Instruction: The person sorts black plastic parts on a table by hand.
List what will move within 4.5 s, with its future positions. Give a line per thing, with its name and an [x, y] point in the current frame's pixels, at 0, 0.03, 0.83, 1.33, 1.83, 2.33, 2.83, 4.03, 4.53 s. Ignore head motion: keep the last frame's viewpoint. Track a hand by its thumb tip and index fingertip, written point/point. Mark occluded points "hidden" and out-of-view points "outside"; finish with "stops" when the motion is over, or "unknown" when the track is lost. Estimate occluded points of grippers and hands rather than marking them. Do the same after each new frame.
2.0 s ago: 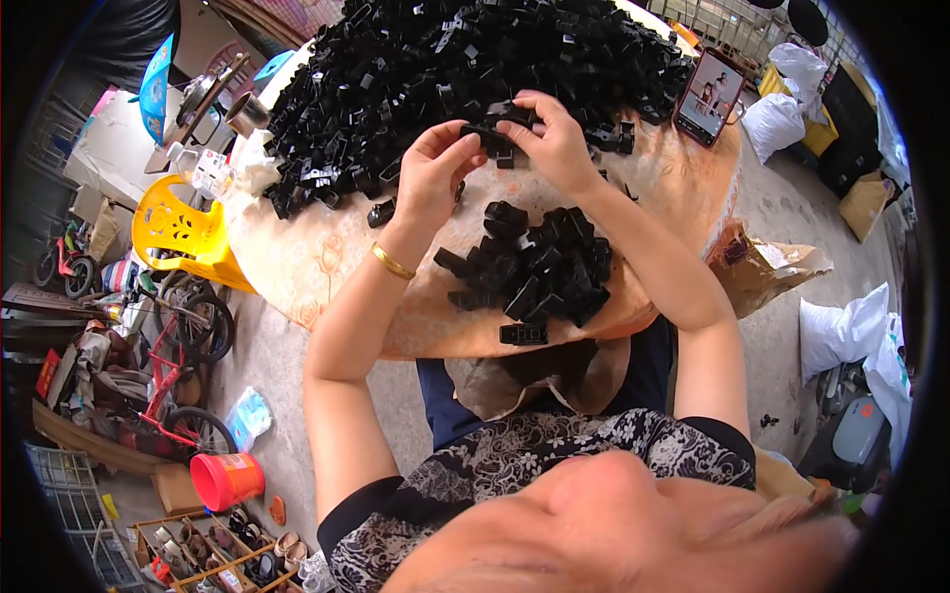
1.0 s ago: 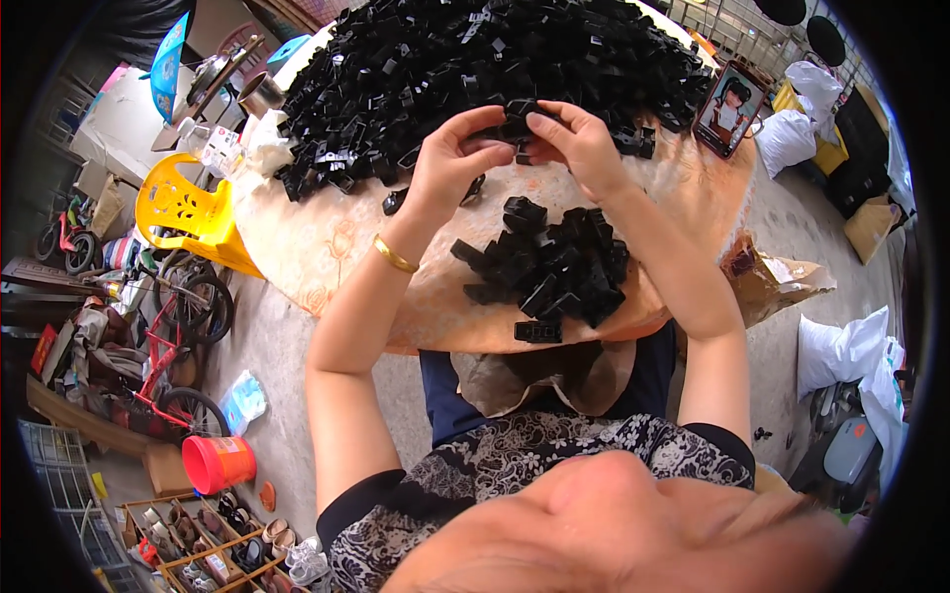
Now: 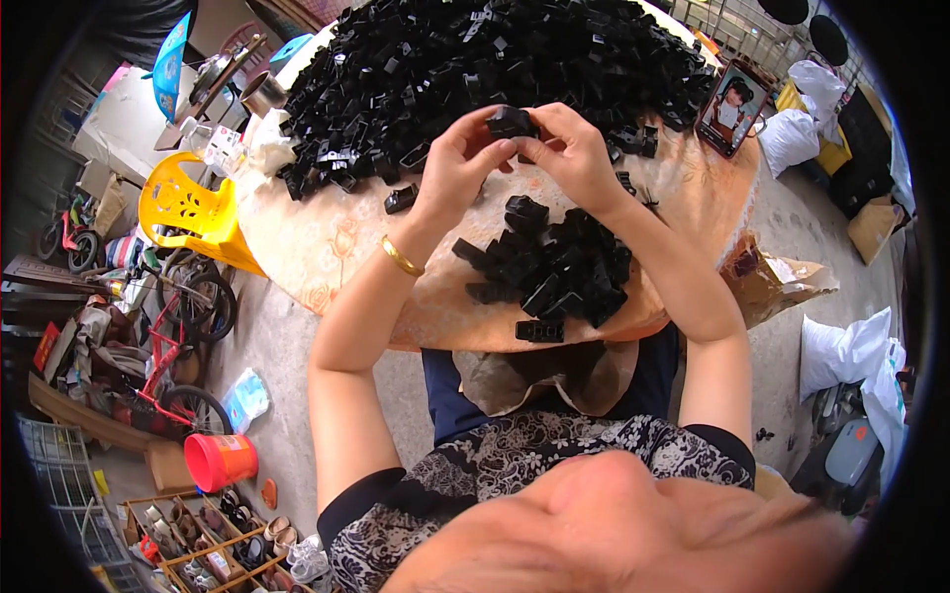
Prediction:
left hand: [510, 140]/[504, 115] [511, 142]/[505, 117] [511, 146]/[500, 107] [500, 145]/[494, 127] [506, 146]/[496, 129] [508, 142]/[497, 115] [518, 151]/[509, 105] [488, 118]/[497, 120] [502, 131]/[501, 113]
right hand: [521, 138]/[517, 121] [522, 137]/[519, 120] [514, 169]/[507, 124] [524, 160]/[529, 154] [524, 143]/[514, 115] [516, 155]/[509, 116] [539, 110]/[525, 106] [525, 137]/[520, 111] [519, 137]/[510, 122]

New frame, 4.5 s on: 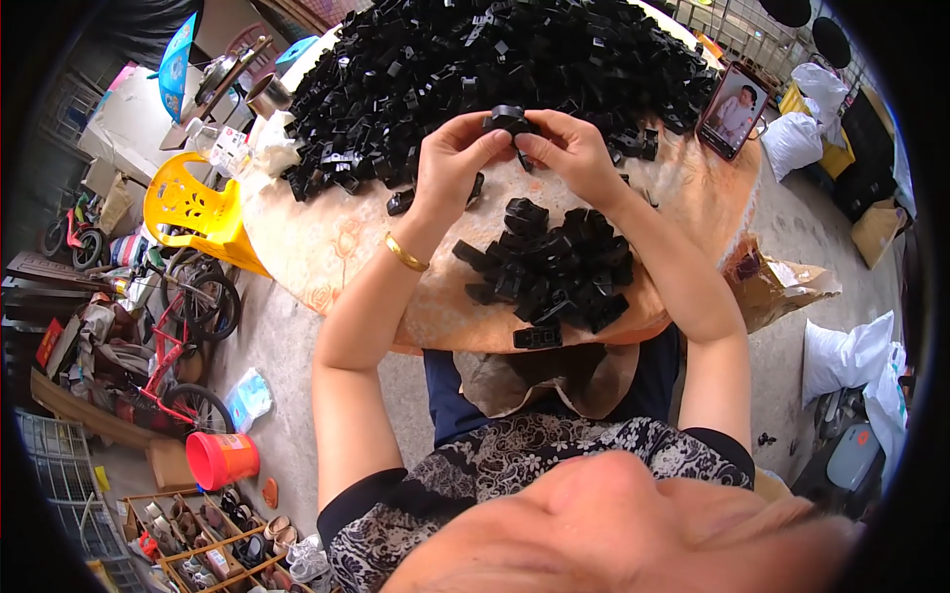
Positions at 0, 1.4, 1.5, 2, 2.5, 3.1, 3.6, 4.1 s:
black plastic clip: [508, 120] [488, 192] stops
black plastic clip: hidden [516, 148] [526, 134] [518, 133] [498, 134] hidden hidden hidden
black plastic clip: hidden hidden hidden hidden hidden [538, 153] [520, 123] [508, 133]
left hand: [502, 134]/[501, 117] [490, 152]/[481, 137] [487, 127]/[484, 116] [506, 141]/[506, 120] [501, 134]/[502, 113] [488, 138]/[497, 119] [510, 138]/[511, 119] [514, 142]/[504, 119]
right hand: [519, 140]/[511, 125] [534, 143]/[522, 133] [538, 134]/[528, 123] [535, 138]/[524, 127] [517, 146]/[504, 102] [549, 160]/[537, 141] [539, 121]/[523, 110] [530, 138]/[519, 115]

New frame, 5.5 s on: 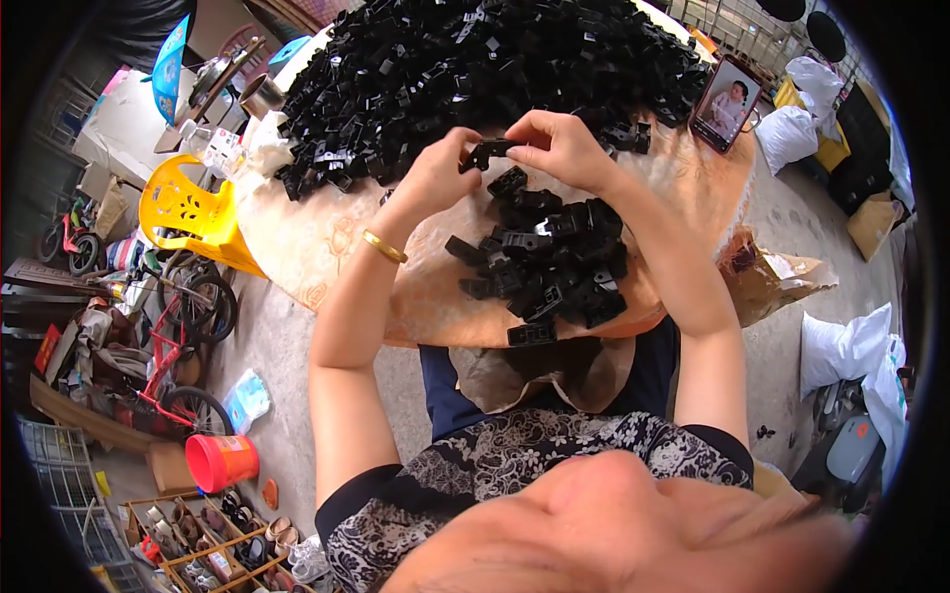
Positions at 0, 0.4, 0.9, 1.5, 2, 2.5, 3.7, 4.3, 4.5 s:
black plastic clip: hidden hidden hidden hidden hidden hidden [571, 141] [506, 146] [503, 146]
left hand: [478, 172]/[475, 147] [483, 144]/[485, 119] [494, 147]/[497, 118] [496, 140]/[492, 114] [500, 151]/[501, 111] [498, 139]/[499, 101] [519, 115]/[521, 127] [494, 114]/[520, 137] [516, 148]/[521, 142]
right hand: [513, 154]/[511, 139] [513, 141]/[507, 130] [514, 143]/[508, 133] [514, 152]/[508, 130] [507, 144]/[491, 118] [514, 120]/[496, 115] [574, 143]/[574, 126] [532, 149]/[515, 127] [522, 157]/[511, 106]

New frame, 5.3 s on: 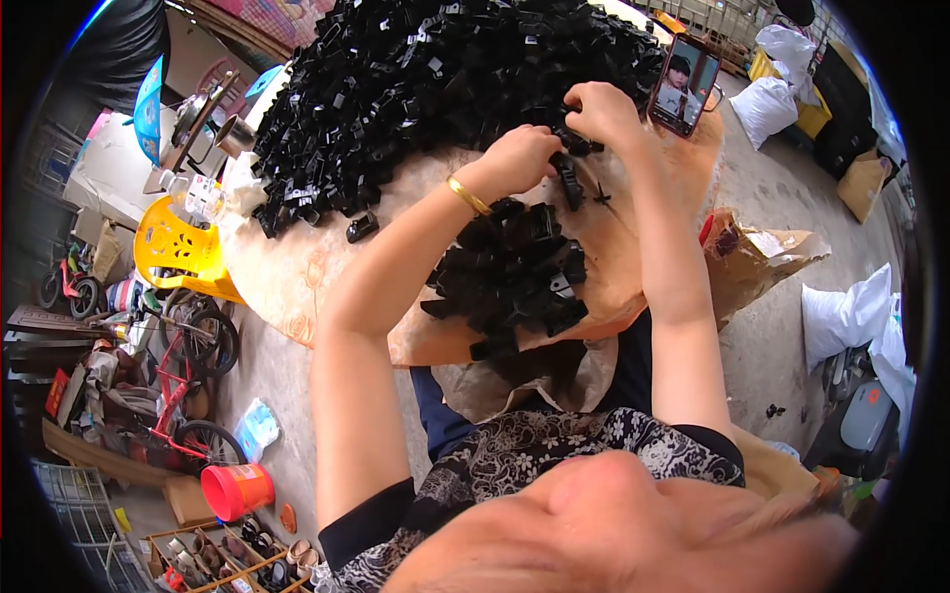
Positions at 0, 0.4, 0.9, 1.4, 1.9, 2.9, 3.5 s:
black plastic clip: [573, 130] [482, 129] [459, 163] [462, 161] [473, 157] hidden hidden
black plastic clip: hidden hidden hidden hidden hidden [546, 97] [475, 146]
left hand: [547, 174]/[561, 151] [454, 124]/[473, 128] [445, 139]/[463, 154] [444, 133]/[470, 163] [463, 153]/[474, 156] [511, 135]/[507, 119] [458, 143]/[470, 141]
right hand: [577, 115]/[569, 101] [504, 128]/[489, 105] [480, 163]/[458, 148] [481, 165]/[463, 144] [477, 168]/[459, 136] [554, 89]/[536, 69] [491, 146]/[477, 128]

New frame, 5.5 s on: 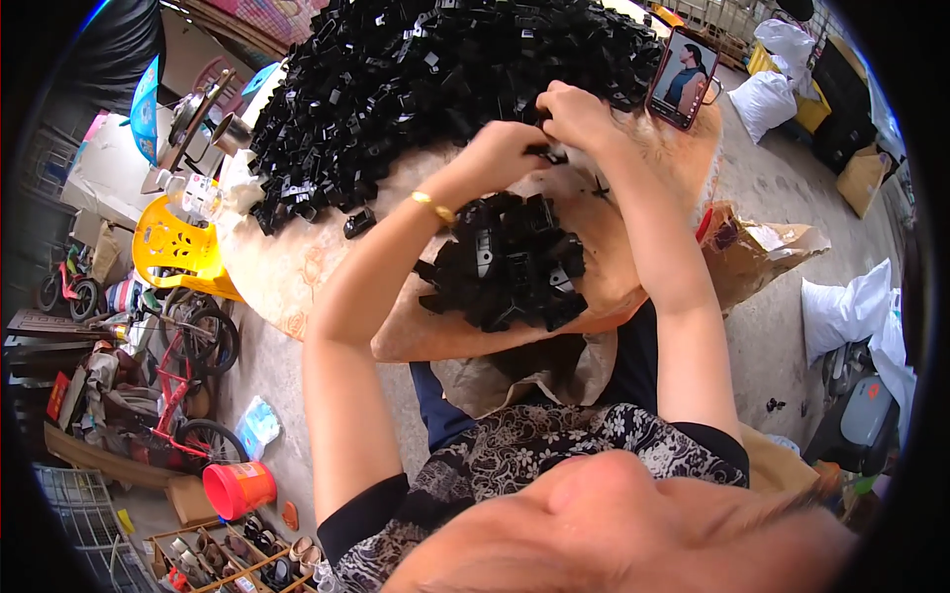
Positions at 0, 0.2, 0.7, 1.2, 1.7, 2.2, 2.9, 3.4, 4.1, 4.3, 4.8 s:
black plastic clip: [543, 151] [469, 132] [465, 118] [463, 119] [449, 136] hidden hidden hidden hidden hidden hidden
black plastic clip: hidden hidden hidden hidden hidden [523, 126] [510, 86] [475, 116] [464, 132] stops
left hand: [538, 164]/[546, 147] [464, 125]/[466, 118] [452, 123]/[464, 104] [457, 124]/[458, 105] [471, 146]/[467, 119] [446, 137]/[437, 128] [493, 105]/[490, 90] [461, 126]/[461, 105] [460, 148]/[448, 103] [463, 139]/[448, 111] [456, 132]/[448, 92]
right hand: [551, 121]/[542, 107] [539, 103]/[545, 90] [478, 116]/[476, 103] [471, 127]/[481, 115] [537, 67]/[541, 69] [527, 127]/[519, 115] [526, 76]/[524, 63] [478, 131]/[471, 100] [475, 145]/[463, 117] [473, 147]/[456, 115] [485, 106]/[472, 117]

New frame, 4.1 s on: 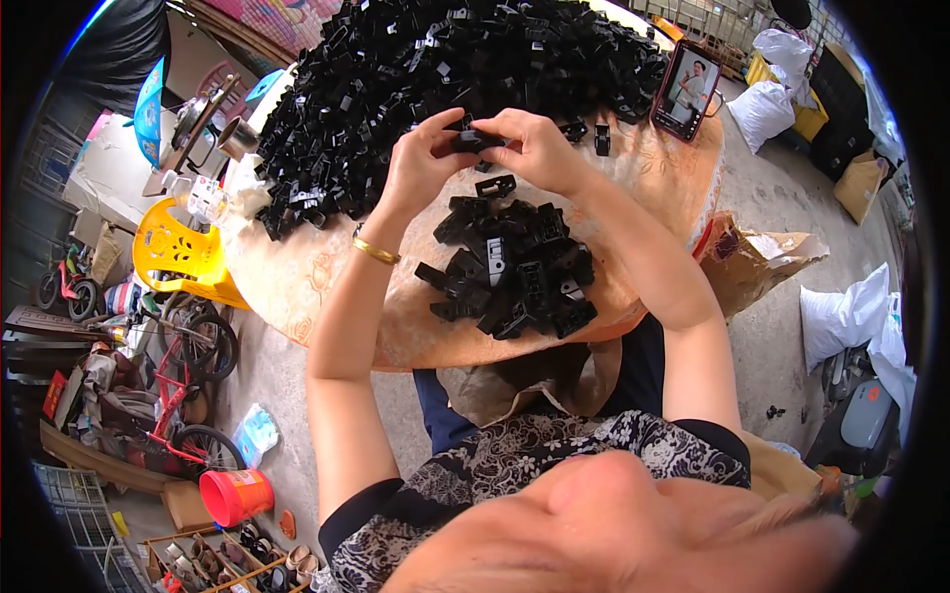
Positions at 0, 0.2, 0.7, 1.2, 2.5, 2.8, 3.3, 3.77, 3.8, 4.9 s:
black plastic clip: hidden hidden hidden [506, 143] [468, 134] [494, 122] [476, 136] [471, 137] [471, 137] hidden
left hand: [470, 157]/[459, 113] [474, 148]/[458, 120] [469, 141]/[461, 101] [477, 130]/[459, 110] [464, 154]/[459, 128] [465, 149]/[458, 126] [471, 153]/[463, 129] [466, 151]/[460, 125] [465, 151]/[460, 125] [499, 239]/[517, 209]
right hand: [486, 154]/[475, 126] [483, 156]/[468, 124] [497, 115]/[483, 126] [514, 149]/[506, 132] [482, 147]/[476, 117] [489, 128]/[477, 106] [485, 150]/[476, 126] [481, 153]/[475, 128] [481, 153]/[475, 128] [500, 197]/[493, 181]

